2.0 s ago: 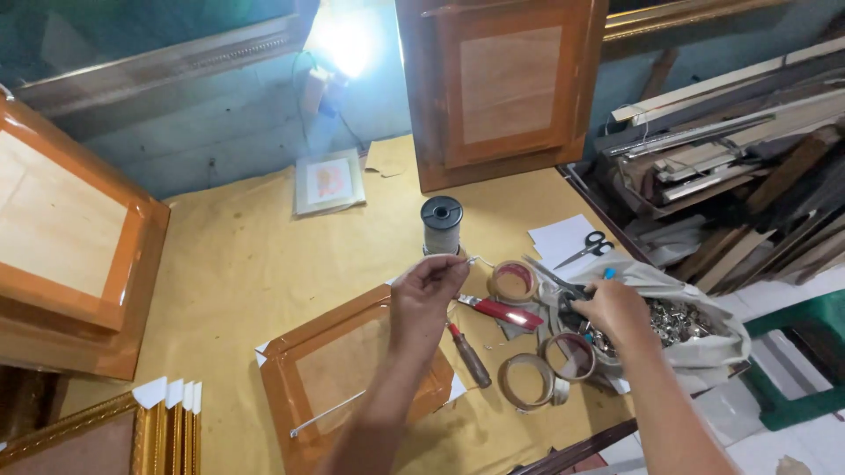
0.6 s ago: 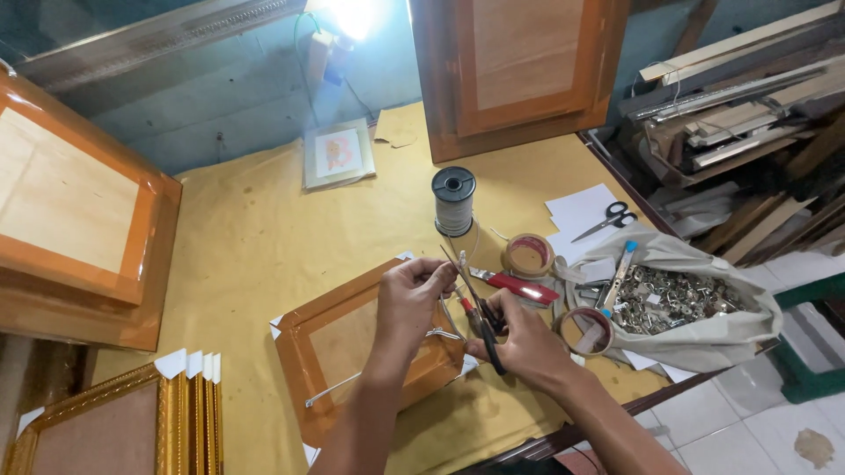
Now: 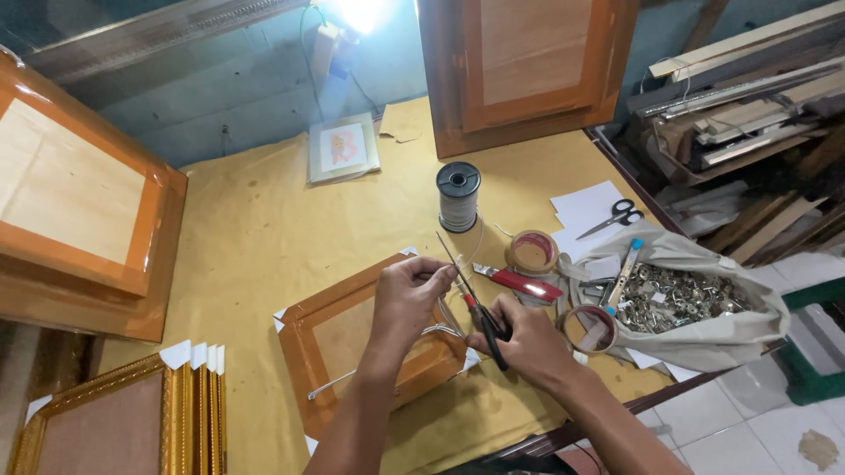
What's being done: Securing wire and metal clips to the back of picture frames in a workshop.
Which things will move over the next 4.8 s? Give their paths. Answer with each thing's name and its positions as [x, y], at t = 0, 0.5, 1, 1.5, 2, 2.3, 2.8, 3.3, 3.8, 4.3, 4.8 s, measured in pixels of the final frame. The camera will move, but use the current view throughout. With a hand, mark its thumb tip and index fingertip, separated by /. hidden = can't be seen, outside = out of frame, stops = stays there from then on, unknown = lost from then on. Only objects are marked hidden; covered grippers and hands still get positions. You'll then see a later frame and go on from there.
large black-handled scissors: [477, 301] [478, 310] [478, 317] [480, 317] [479, 315] [477, 312] [476, 311] [477, 309] [474, 309] [570, 265] [567, 285]
white hanging wire: [436, 321] [437, 324] [438, 330] [438, 331] [436, 328] [436, 328] [437, 326] [435, 328] [435, 330] [417, 333] [409, 341]
left hand: [452, 272]/[454, 275] [454, 279]/[454, 278] [447, 288]/[449, 287] [448, 290]/[453, 289] [445, 290]/[447, 286] [449, 287]/[448, 281] [452, 286]/[451, 280] [454, 285]/[450, 272] [455, 282]/[450, 272] [398, 252]/[387, 244] [410, 290]/[410, 279]
right hand: [466, 342]/[498, 334] [463, 355]/[500, 343] [464, 359]/[501, 347] [464, 359]/[499, 347] [463, 354]/[500, 345] [457, 352]/[496, 341] [453, 349]/[492, 342] [467, 342]/[494, 333] [465, 339]/[498, 338] [561, 269]/[577, 255] [556, 267]/[561, 265]

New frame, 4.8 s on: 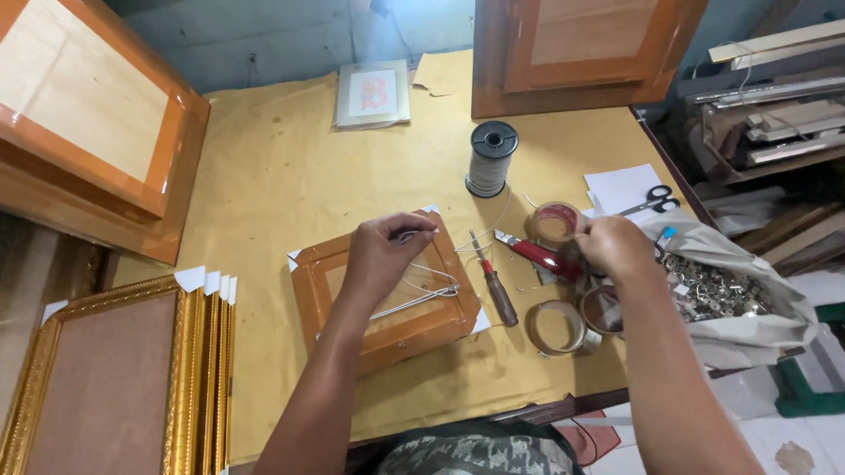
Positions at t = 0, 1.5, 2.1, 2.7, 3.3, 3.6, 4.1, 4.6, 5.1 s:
large black-handled scissors: [590, 260] [606, 238] stops
brown tape roll with red core: [556, 223] [498, 203] stops
left hand: [433, 240]/[435, 228] [413, 218]/[417, 209] [444, 298]/[442, 298] [436, 290]/[435, 288] [440, 288]/[440, 285] [444, 284]/[443, 282] stops
right hand: [581, 242]/[586, 240] [455, 285]/[449, 256] [450, 280]/[454, 272] [448, 291]/[450, 286] [457, 282]/[458, 279] stops

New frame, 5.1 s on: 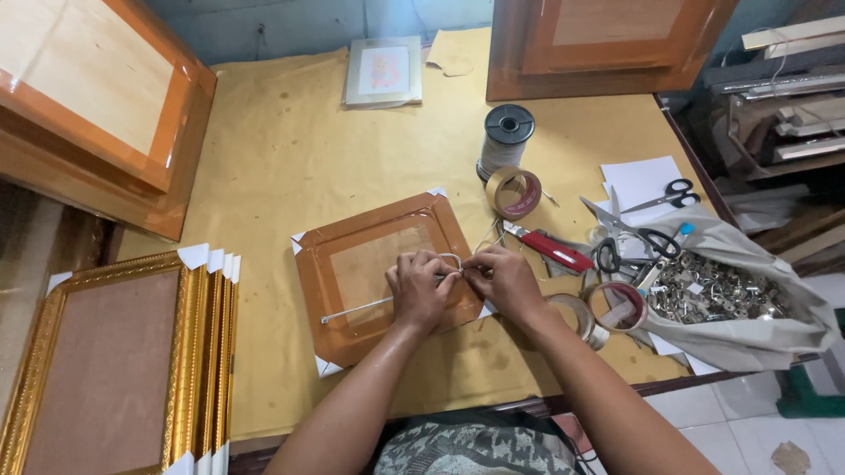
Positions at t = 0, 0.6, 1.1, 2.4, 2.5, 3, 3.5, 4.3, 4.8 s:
white hanging wire: [446, 272] [445, 273] [445, 272] [463, 266] [463, 266] [461, 264] [433, 270] [420, 311] [418, 328]
left hand: [458, 277]/[453, 276] [457, 280]/[454, 275] [457, 279]/[454, 275] [466, 264]/[477, 257] [466, 266]/[476, 263] [469, 259]/[468, 260] [428, 291]/[423, 261] [438, 349]/[423, 313] [421, 357]/[418, 346]
right hand: [468, 275]/[464, 269] [465, 271]/[473, 271] [471, 274]/[472, 269] [476, 263]/[473, 266] [476, 264]/[471, 263] [477, 266]/[478, 246] [469, 254]/[462, 247] [443, 274]/[441, 266] [430, 294]/[424, 286]

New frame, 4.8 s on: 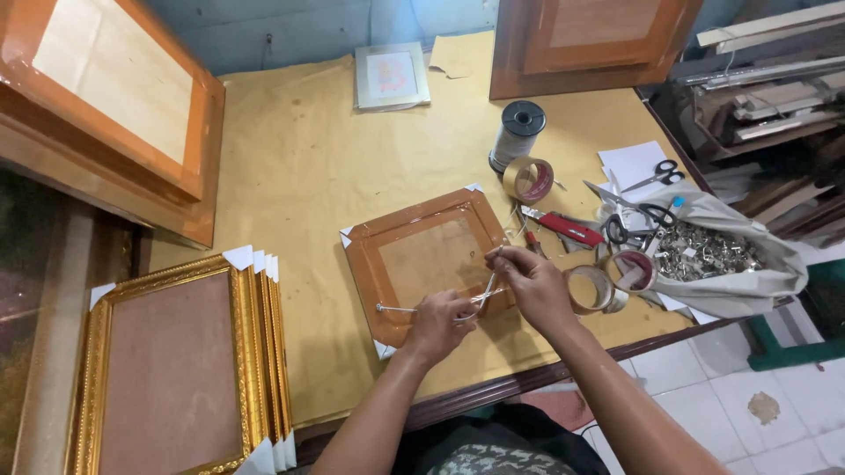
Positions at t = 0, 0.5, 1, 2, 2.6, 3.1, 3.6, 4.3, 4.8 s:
white hanging wire: [475, 298] [486, 290] [487, 287] [474, 276] [479, 267] [475, 267] [470, 266] [456, 272] [458, 271]
left hand: [473, 328]/[470, 318] [474, 307]/[476, 302] [469, 324]/[471, 301] [477, 276]/[478, 273] [476, 267]/[465, 279] [461, 276]/[448, 294] [466, 285]/[458, 286] [462, 282]/[465, 275] [459, 275]/[459, 270]
right hand: [494, 262]/[486, 256] [513, 238]/[502, 233] [510, 240]/[498, 243] [500, 281]/[485, 276] [542, 223]/[530, 208] [559, 217]/[563, 217] [534, 212]/[527, 221] [468, 269]/[458, 267] [471, 269]/[466, 267]

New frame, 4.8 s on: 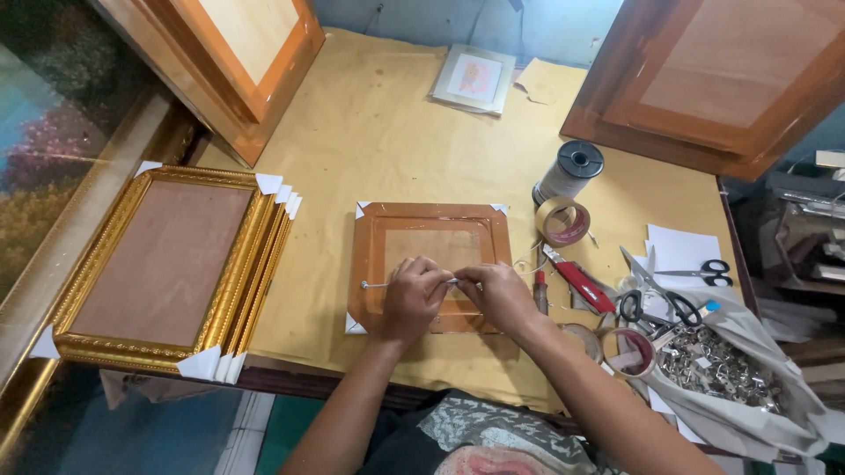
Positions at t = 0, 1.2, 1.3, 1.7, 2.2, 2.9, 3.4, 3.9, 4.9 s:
white hanging wire: [449, 281] [455, 274] [458, 274] [460, 270] [450, 273] [446, 273] [445, 276] [453, 274] [469, 281]
left hand: [448, 284]/[450, 280] [459, 276]/[447, 260] [462, 277]/[450, 261] [474, 275]/[472, 265] [460, 278]/[459, 265] [451, 279]/[453, 272] [453, 287]/[446, 268] [458, 272]/[445, 260] [465, 282]/[454, 263]
right hand: [462, 284]/[458, 281] [466, 286]/[476, 254] [473, 284]/[476, 255] [481, 250]/[471, 249] [473, 266]/[470, 260] [460, 282]/[460, 275] [463, 279]/[460, 276] [479, 303]/[466, 251] [488, 272]/[503, 258]

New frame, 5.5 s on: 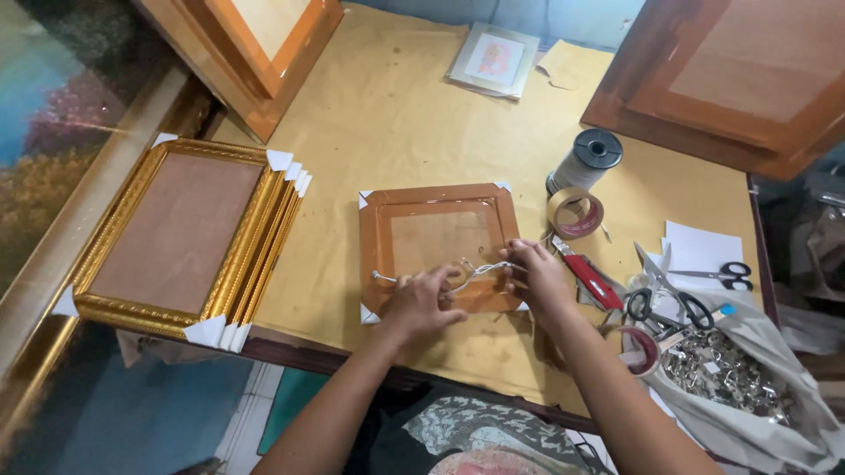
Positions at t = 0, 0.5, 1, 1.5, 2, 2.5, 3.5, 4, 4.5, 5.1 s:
small gold picture frame with brown taped back: [441, 248] [440, 238] [414, 199] [364, 263] [229, 251] [149, 246] [144, 251] stops
white hanging wire: [459, 281] [475, 236] hidden hidden hidden hidden hidden hidden hidden hidden
left hand: [461, 320]/[456, 276] [438, 272]/[439, 253] [326, 230]/[343, 206] [238, 302]/[249, 282] [133, 398]/[128, 362] [102, 349]/[66, 343] [326, 302]/[322, 267] [325, 306]/[323, 269] [327, 317]/[324, 283] [323, 331]/[323, 296]
right hand: [515, 244]/[510, 241] [579, 230]/[571, 227] [514, 232]/[481, 233] [438, 251]/[421, 242] [291, 261]/[285, 263] [169, 265]/[185, 273] [446, 320]/[453, 295] [446, 324]/[450, 296] [444, 334]/[445, 308] [441, 347]/[443, 321]

